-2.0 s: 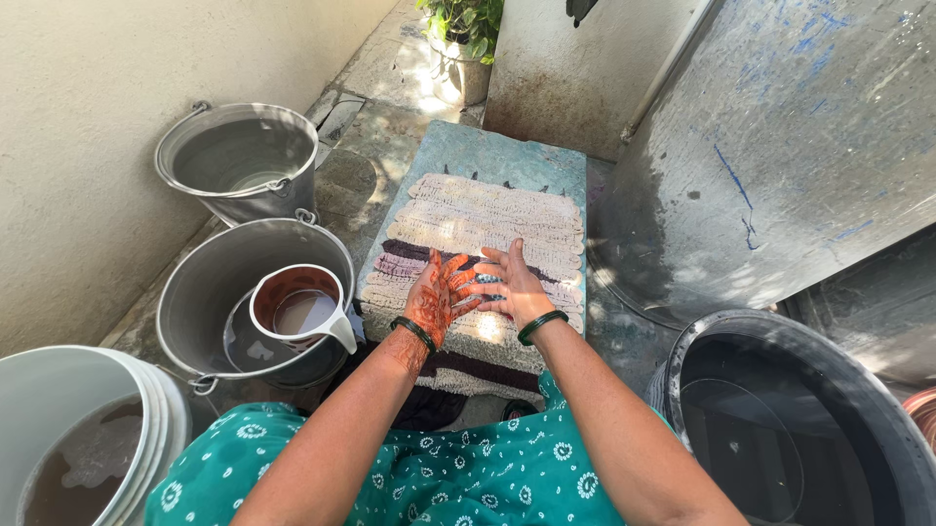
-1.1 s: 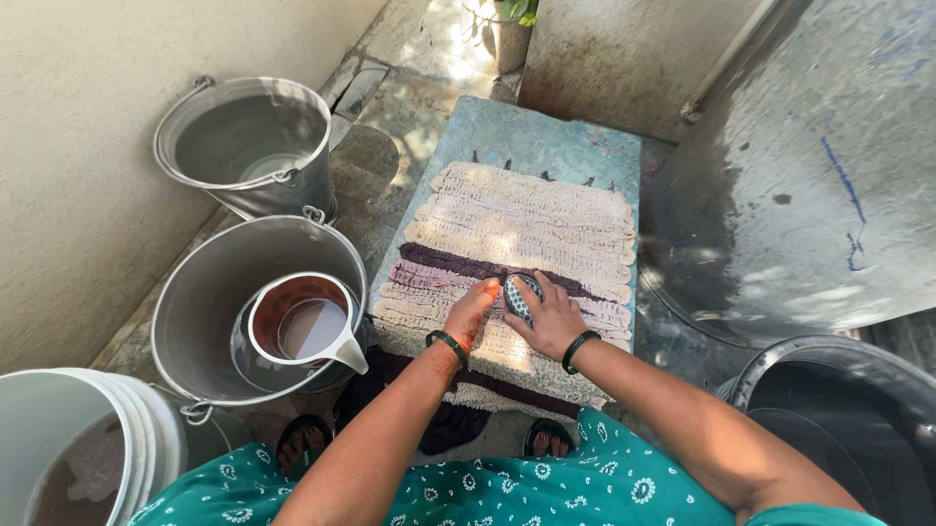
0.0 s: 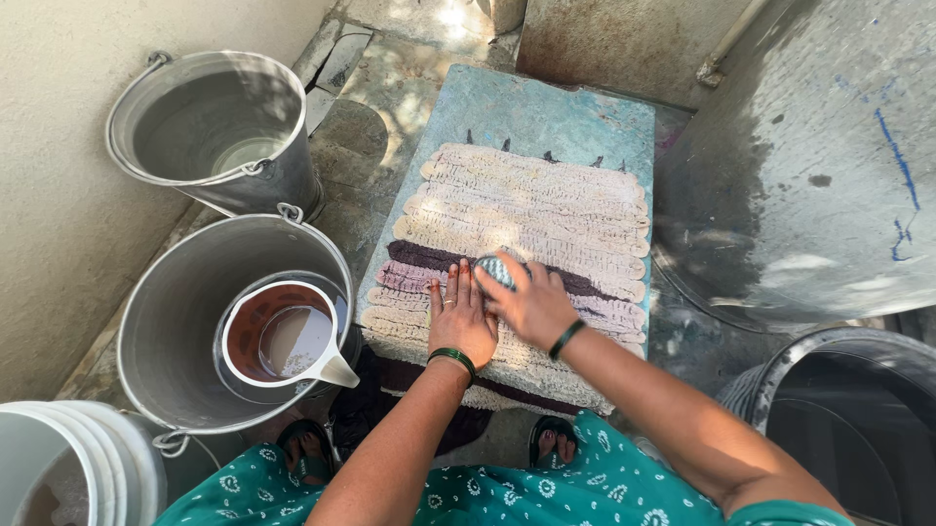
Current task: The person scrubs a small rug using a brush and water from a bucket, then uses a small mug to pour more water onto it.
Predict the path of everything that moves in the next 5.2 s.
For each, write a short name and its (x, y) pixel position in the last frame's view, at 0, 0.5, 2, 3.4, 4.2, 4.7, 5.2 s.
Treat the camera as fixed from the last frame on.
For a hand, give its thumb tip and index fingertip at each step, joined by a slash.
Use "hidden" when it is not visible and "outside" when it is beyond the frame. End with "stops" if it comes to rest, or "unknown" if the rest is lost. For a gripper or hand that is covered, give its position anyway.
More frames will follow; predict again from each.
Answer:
oval scrub brush with red bristles: (497, 275) (498, 269) (535, 293) (541, 251) (540, 278) stops
right hand: (514, 284)/(479, 262) (519, 291)/(483, 262) (528, 326)/(516, 293) (528, 279)/(523, 250) (542, 234)/(553, 226) (638, 222)/(646, 224) (691, 273)/(715, 269)

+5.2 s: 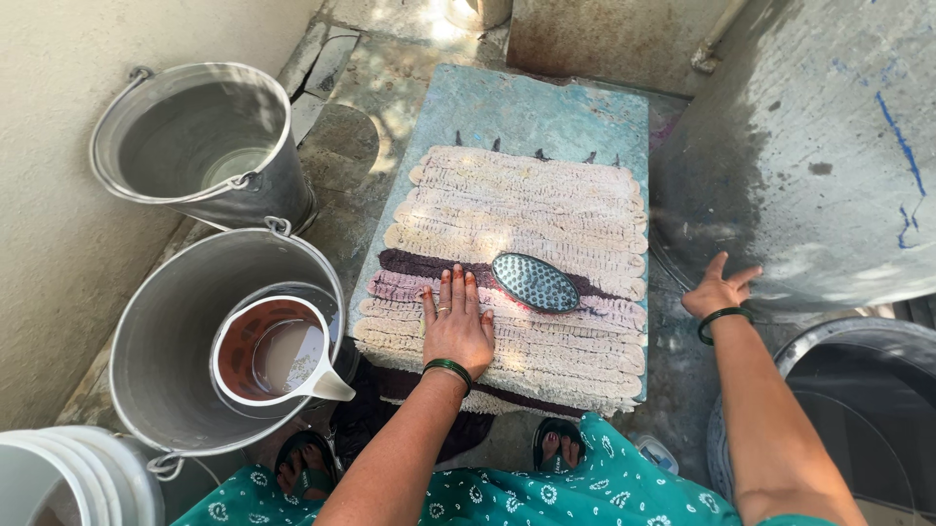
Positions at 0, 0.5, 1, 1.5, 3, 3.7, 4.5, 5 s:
oval scrub brush with red bristles: (535, 282) (527, 267) (520, 222) (536, 199) (480, 186) (393, 261) (559, 179) (600, 191)
left hand: (486, 312)/(465, 272) (486, 312)/(464, 273) (481, 314)/(466, 278) (482, 318)/(467, 281) (484, 319)/(470, 278) (487, 331)/(475, 317) (482, 317)/(467, 278) (482, 317)/(469, 281)
right hand: (691, 267)/(716, 261) (530, 307)/(517, 271) (514, 246)/(498, 232) (528, 223)/(518, 193) (479, 217)/(459, 190) (407, 290)/(381, 268) (543, 207)/(540, 176) (578, 209)/(605, 176)

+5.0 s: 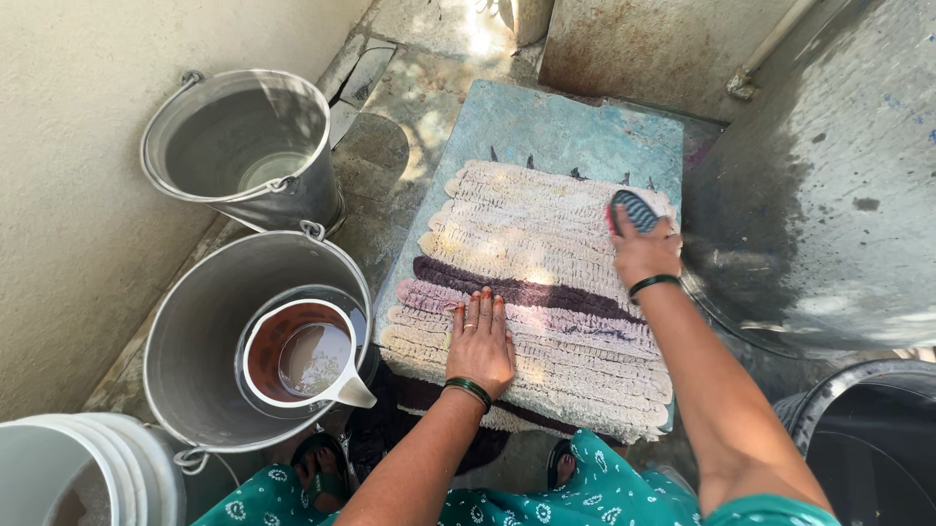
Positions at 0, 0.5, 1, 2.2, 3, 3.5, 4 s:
oval scrub brush with red bristles: (633, 213) (652, 220) (629, 232) (601, 284) (563, 291) (561, 286) (578, 270)
small cream rug with purple stripes: (532, 288) (532, 288) (533, 292) (530, 322) stops
left hand: (506, 334)/(494, 296) (506, 333)/(495, 295) (498, 307)/(486, 293) (542, 292)/(530, 258) (498, 269)/(495, 269) (475, 266)/(474, 261) (387, 243)/(381, 235)
right hand: (610, 230)/(640, 198) (629, 243)/(634, 209) (611, 256)/(617, 223) (619, 282)/(601, 268) (572, 303)/(554, 277) (577, 291)/(556, 270) (613, 261)/(582, 252)

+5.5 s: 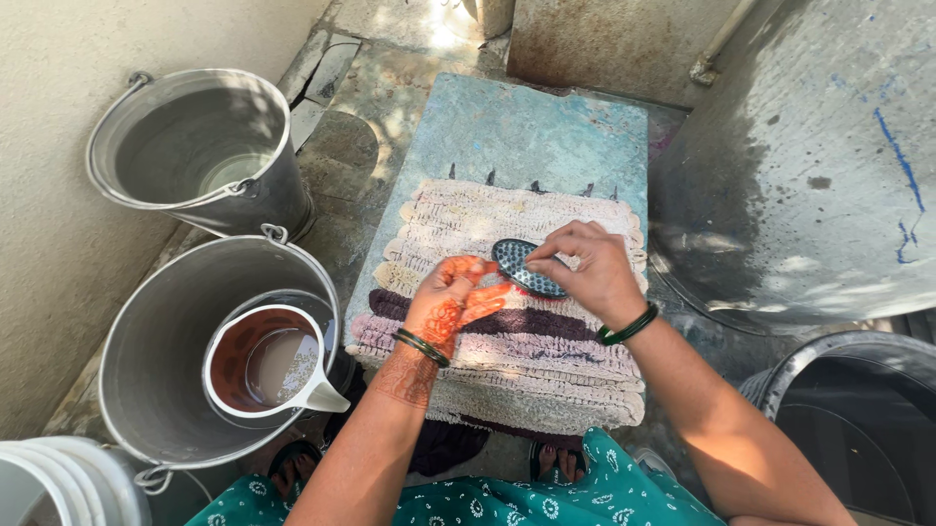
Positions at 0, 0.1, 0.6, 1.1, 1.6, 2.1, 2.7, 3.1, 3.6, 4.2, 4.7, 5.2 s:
oval scrub brush with red bristles: (529, 267) (529, 267) (529, 267) (529, 267) (529, 267) (529, 267) (529, 267) (529, 267) (529, 267) (529, 267) (508, 262) (483, 226)
left hand: (474, 271)/(481, 265) (455, 268)/(453, 261) (420, 296)/(416, 289) (424, 293)/(412, 286) (425, 291)/(414, 287) (426, 292)/(415, 289) (428, 292)/(417, 286) (427, 292)/(418, 286) (426, 291)/(416, 286) (429, 289)/(419, 285) (421, 294)/(413, 279) (413, 278)/(399, 265)
right hand: (532, 270)/(535, 260) (560, 256)/(564, 247) (692, 271)/(699, 268) (698, 269)/(683, 279) (723, 275)/(701, 280) (738, 262)/(687, 273) (676, 277)/(677, 268) (691, 256)/(675, 267) (705, 254)/(710, 274) (683, 254)/(693, 256) (492, 293)/(485, 254) (468, 239)/(489, 229)

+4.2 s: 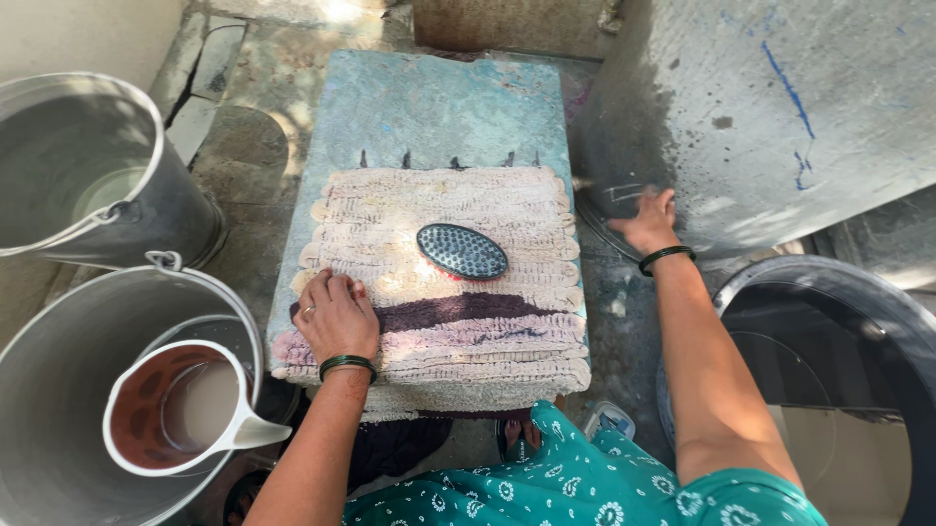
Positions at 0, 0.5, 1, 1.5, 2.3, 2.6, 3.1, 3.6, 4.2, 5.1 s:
oval scrub brush with red bristles: (462, 251) (437, 247) (404, 213) (351, 244) (336, 194) (390, 155) (435, 156) (500, 159) (541, 168) (555, 194)
left hand: (358, 288)/(348, 284) (351, 294)/(340, 279) (336, 280)/(319, 267) (323, 284)/(301, 263) (307, 291)/(289, 269) (315, 290)/(287, 267) (335, 280)/(302, 256) (347, 278)/(311, 260) (353, 277)/(320, 260) (361, 278)/(324, 261)
right hand: (616, 207)/(626, 208) (427, 280)/(414, 240) (389, 228)/(414, 212) (368, 268)/(346, 258) (344, 229)/(320, 205) (378, 164)/(417, 139) (422, 158)/(457, 138) (480, 174)/(473, 143) (534, 187)/(535, 154) (539, 212)/(560, 180)

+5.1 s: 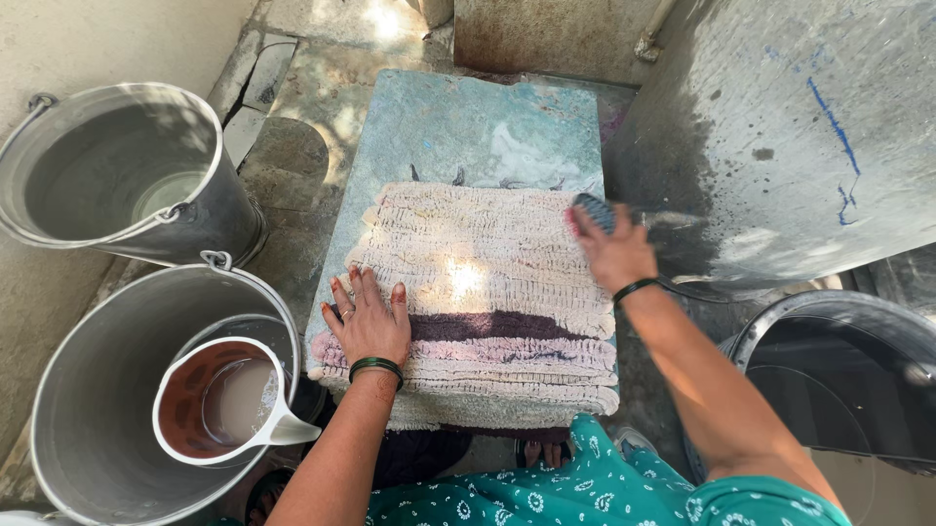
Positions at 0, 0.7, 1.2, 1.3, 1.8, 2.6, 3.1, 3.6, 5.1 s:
oval scrub brush with red bristles: (592, 216) (488, 280) (467, 334) (504, 289) (529, 245) (471, 249) (482, 228) (527, 205) (486, 248)
small cream rug with purple stripes: (468, 317) (465, 326) (443, 328) (443, 328) (443, 328) (443, 328) (443, 328) (443, 328) (477, 329)
left hand: (398, 288)/(364, 270) (359, 290)/(353, 291) (432, 309)/(409, 275) (436, 314)/(411, 280) (434, 314)/(410, 278) (435, 309)/(413, 274) (436, 310)/(414, 275) (435, 306)/(413, 271) (378, 306)/(351, 277)
right hand: (575, 233)/(597, 202) (480, 315)/(464, 283) (469, 370)/(444, 337) (493, 324)/(477, 288) (520, 265)/(557, 241) (463, 261)/(492, 238) (479, 252)/(483, 217) (517, 231)/(506, 202) (481, 280)/(477, 237)

